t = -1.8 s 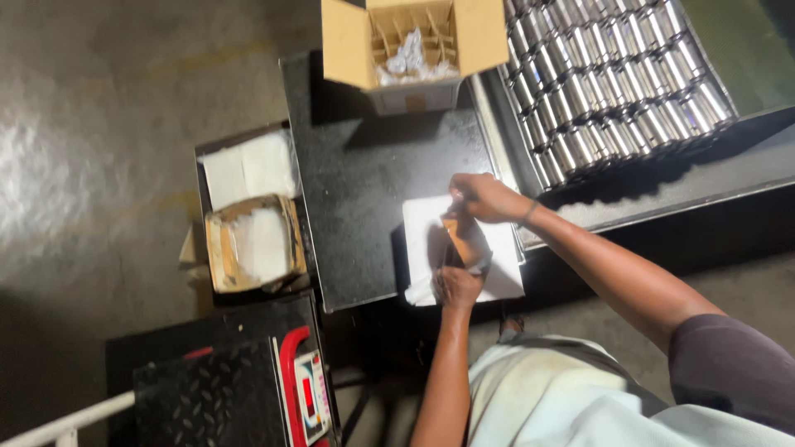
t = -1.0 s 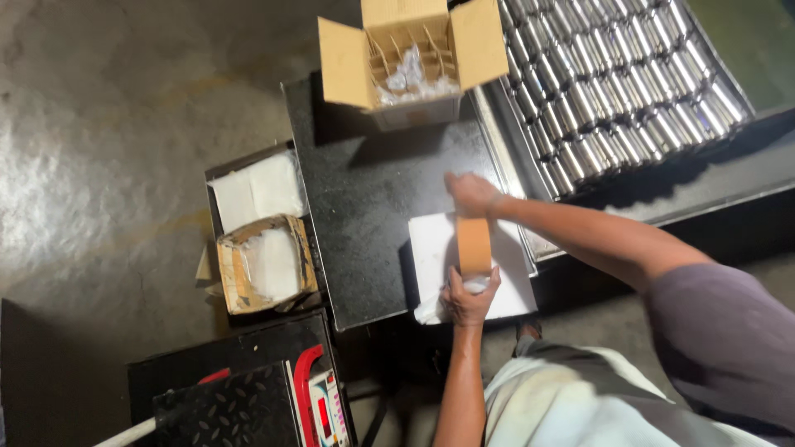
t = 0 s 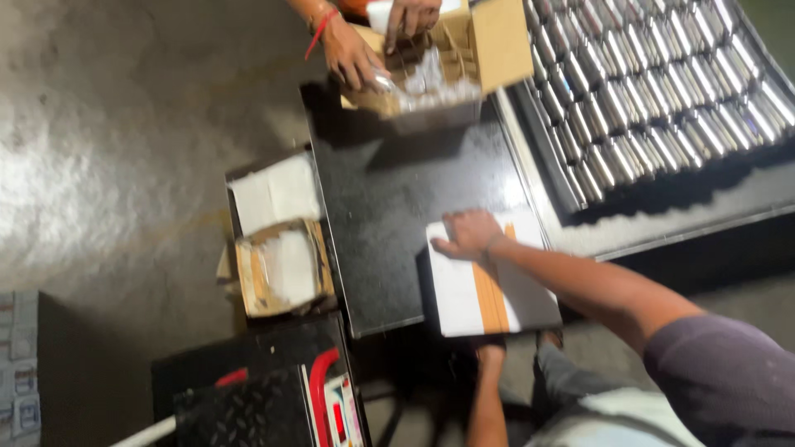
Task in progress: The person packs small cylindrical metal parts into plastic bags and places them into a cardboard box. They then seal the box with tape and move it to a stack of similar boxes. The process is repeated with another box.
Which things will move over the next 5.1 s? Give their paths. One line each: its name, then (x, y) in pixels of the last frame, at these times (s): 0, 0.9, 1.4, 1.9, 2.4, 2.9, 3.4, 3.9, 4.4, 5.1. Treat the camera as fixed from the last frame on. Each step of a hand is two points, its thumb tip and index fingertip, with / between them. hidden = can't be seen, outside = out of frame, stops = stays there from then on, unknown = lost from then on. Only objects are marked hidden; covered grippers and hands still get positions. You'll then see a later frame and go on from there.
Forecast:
brown tape roll: (486, 295) (491, 345) (387, 316) (376, 280) stops
white taped box: (493, 274) (493, 274) (493, 274) (497, 278) (417, 345) (285, 431) (271, 436) (300, 383) (508, 445) outside
bundle of plastic bags: (446, 330) (434, 348) (418, 410) hidden hidden hidden outside hidden hidden outside
left hand: (506, 339)/(498, 337) (448, 346)/(443, 342) (413, 363)/(418, 366) (457, 305)/(461, 308) (375, 362)/(381, 362) outside outside (312, 440)/(309, 434) outside/(554, 441) outside
right hand: (434, 240)/(448, 221) (475, 337)/(483, 335) (374, 345)/(377, 332) (512, 222)/(507, 222) (409, 266)/(400, 278) (272, 329)/(277, 333) (249, 336)/(251, 345) (253, 353)/(251, 353) outside outside

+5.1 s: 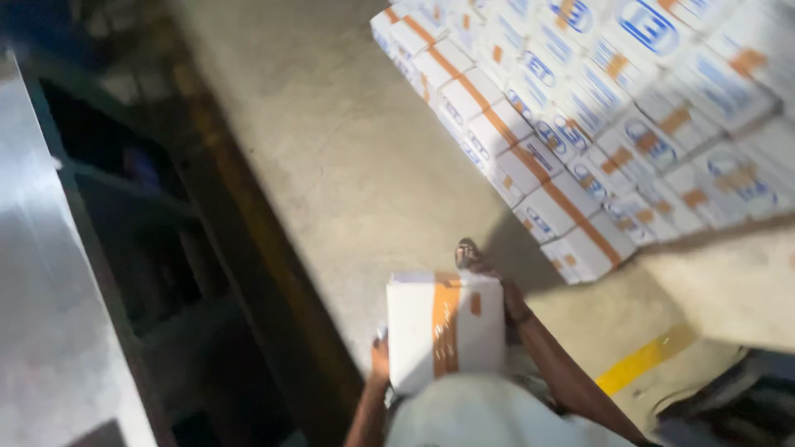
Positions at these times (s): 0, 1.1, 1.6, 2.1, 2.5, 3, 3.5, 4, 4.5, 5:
white taped box: (446, 329) (334, 39) outside outside hidden hidden hidden hidden hidden hidden
bundle of plastic bags: (381, 338) (302, 88) (338, 103) (375, 119) (407, 132) (501, 186) (521, 311) outside outside outside
left hand: (383, 319)/(404, 312) (301, 79)/(313, 89) (359, 4)/(363, 20) (378, 44)/(379, 55) (386, 133)/(396, 134) (481, 188)/(484, 187) (494, 334)/(498, 330) outside outside outside
right hand: (482, 264)/(466, 260) outside/(335, 2) outside (370, 23)/(371, 28) (331, 68)/(339, 66) (337, 150)/(339, 148) (331, 365)/(331, 361) outside outside outside

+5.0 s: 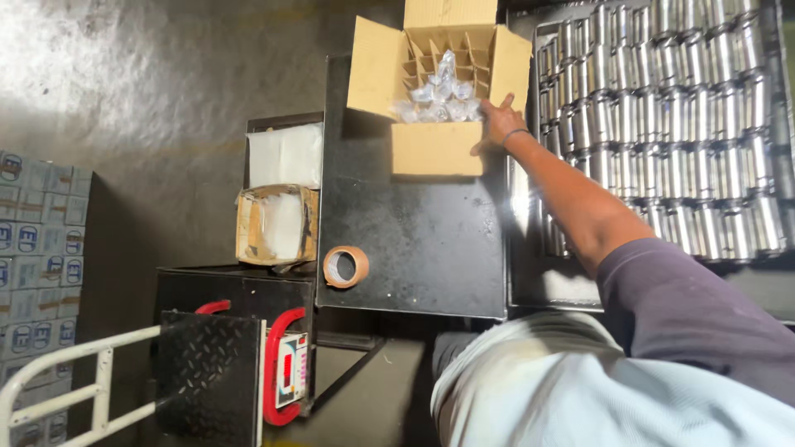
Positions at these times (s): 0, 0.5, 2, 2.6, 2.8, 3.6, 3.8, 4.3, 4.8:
open cardboard box with dividers: (443, 87) (461, 101) (465, 241) (466, 238) (464, 238) (467, 237) (466, 237) (465, 237) (458, 242)
bundle of plastic bags: (382, 387) (334, 288) (402, 277) (399, 277) (399, 272) (396, 232) (394, 253) (394, 250) (439, 305)
left hand: (410, 381)/(414, 387) (343, 282)/(344, 276) (436, 273)/(433, 259) (431, 272)/(430, 262) (427, 264)/(427, 254) (427, 215)/(426, 204) (422, 243)/(423, 228) (418, 247)/(425, 243) (444, 278)/(451, 269)
right hand: (470, 153)/(481, 105) (477, 166)/(490, 140) (517, 264)/(523, 252) (519, 251)/(514, 247) (515, 239)/(515, 233) (513, 224)/(511, 217) (521, 237)/(520, 229) (514, 241)/(509, 238) (467, 280)/(468, 276)

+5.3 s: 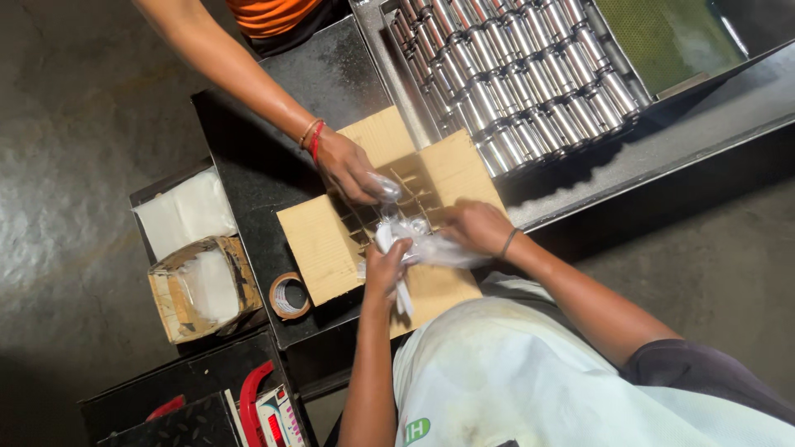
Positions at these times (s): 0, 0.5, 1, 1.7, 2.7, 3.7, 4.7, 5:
bundle of plastic bags: (395, 267) (390, 253) (415, 245) (414, 238) (377, 319) (383, 249) (439, 248) (387, 291)
metal cylinder: hidden hidden (532, 139) (478, 201) (372, 252) hidden hidden hidden
clear plastic bag: (441, 251) (423, 242) (443, 235) (436, 230) (377, 256) hidden hidden hidden
clear plastic bag: hidden hidden hidden hidden hidden (410, 240) (423, 237) (431, 235)
left hand: (407, 237)/(406, 241) (405, 243)/(400, 255) (435, 235)/(432, 245) (427, 228)/(429, 231) (354, 289)/(358, 295) (398, 245)/(395, 243) (437, 241)/(440, 233) (387, 261)/(389, 257)
right hand: (442, 235)/(447, 229) (503, 166)/(522, 143) (506, 160)/(524, 155) (498, 193)/(483, 205) (374, 268)/(364, 246) (420, 242)/(416, 223) (449, 238)/(445, 224) (452, 250)/(446, 230)

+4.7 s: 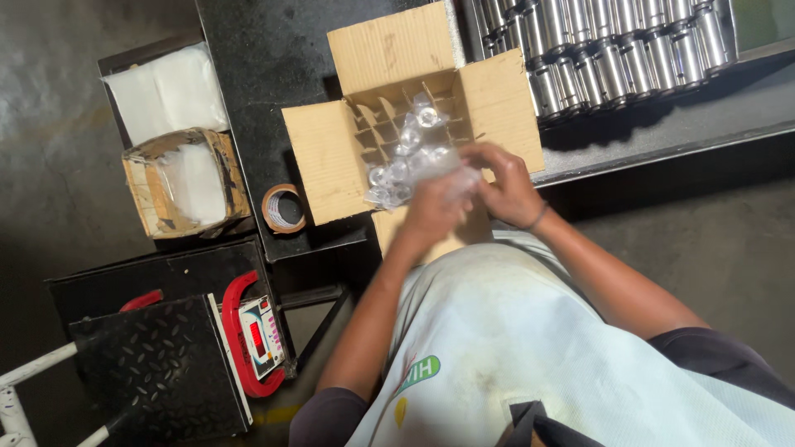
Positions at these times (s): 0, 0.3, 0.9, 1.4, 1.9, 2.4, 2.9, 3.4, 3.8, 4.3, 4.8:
bundle of plastic bags: (457, 186) (388, 221) (373, 214) (415, 185) (420, 183) (434, 182) (381, 226) (389, 219) (399, 196) (413, 168) (404, 171)
metal cylinder: (466, 171) (459, 173) (409, 158) hidden hidden hidden hidden hidden hidden hidden hidden
metal cylinder: hidden hidden hidden hidden (558, 100) (460, 166) (482, 221) (443, 123) hidden hidden hidden
clear plastic bag: (441, 171) (447, 171) (405, 159) hidden hidden hidden hidden hidden hidden hidden hidden
clear plastic bag: hidden hidden hidden (435, 176) (425, 155) (447, 158) (472, 227) (435, 126) hidden hidden hidden
clear plastic bag: hidden hidden hidden hidden hidden hidden hidden hidden hidden (442, 158) (424, 141)
left hand: (457, 178)/(461, 170) (394, 190)/(395, 187) (376, 190)/(372, 172) (424, 186)/(422, 187) (437, 179)/(425, 182) (446, 169)/(448, 178) (382, 192)/(388, 196) (390, 188)/(394, 186) (390, 176)/(394, 160) (438, 166)/(438, 161) (420, 159)/(414, 164)
right hand: (469, 176)/(467, 161) (467, 190)/(464, 168) (409, 178)/(410, 164) (440, 197)/(438, 163) (522, 124)/(550, 116) (478, 191)/(481, 169) (497, 230)/(480, 209) (435, 147)/(434, 134) (409, 184)/(410, 167) (449, 167)/(442, 137) (536, 70)/(534, 94)

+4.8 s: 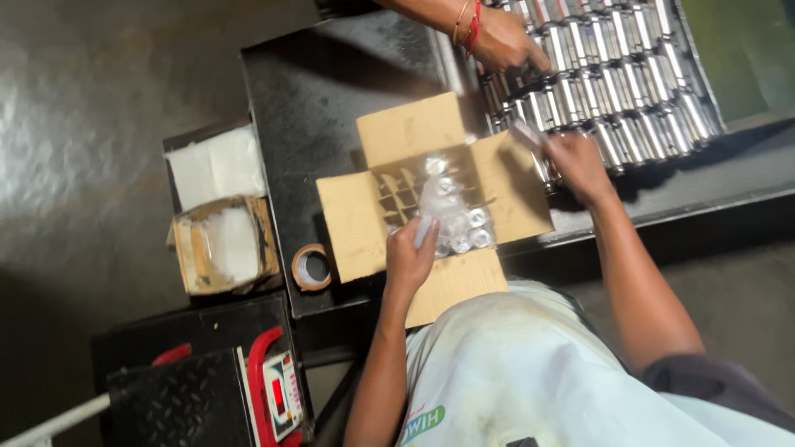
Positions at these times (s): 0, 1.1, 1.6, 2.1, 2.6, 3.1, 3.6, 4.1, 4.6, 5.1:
bundle of plastic bags: (422, 232) (404, 283) (404, 255) (451, 239) (445, 231) (442, 226) (404, 264) (385, 290) (401, 255) (412, 233)
metal cylinder: (532, 139) (397, 210) hidden hidden hidden hidden hidden hidden hidden hidden
metal cylinder: hidden hidden hidden hidden (624, 140) (504, 223) (446, 246) (389, 201) stops
clear plastic bag: (440, 205) (401, 215) hidden hidden hidden hidden hidden hidden hidden hidden
clear plastic bag: hidden hidden (446, 235) (484, 232) (468, 226) (463, 214) (433, 247) (393, 206) stops
clear plastic bag: hidden hidden hidden hidden hidden hidden hidden hidden (428, 259) (440, 229)
left hand: (436, 222)/(431, 225) (394, 265)/(404, 257) (414, 226)/(419, 225) (459, 241)/(451, 243) (458, 227)/(447, 240) (454, 219)/(455, 225) (399, 230)/(406, 240) (367, 258)/(375, 262) (385, 240)/(392, 229) (428, 235)/(419, 244)
right hand: (540, 142)/(539, 161) (393, 227)/(389, 209) (444, 212)/(446, 208) (518, 220)/(524, 168) (589, 166)/(625, 147) (527, 211)/(507, 226) (441, 232)/(429, 226) (380, 215)/(378, 195) (411, 247)/(416, 234) (491, 215)/(495, 183)

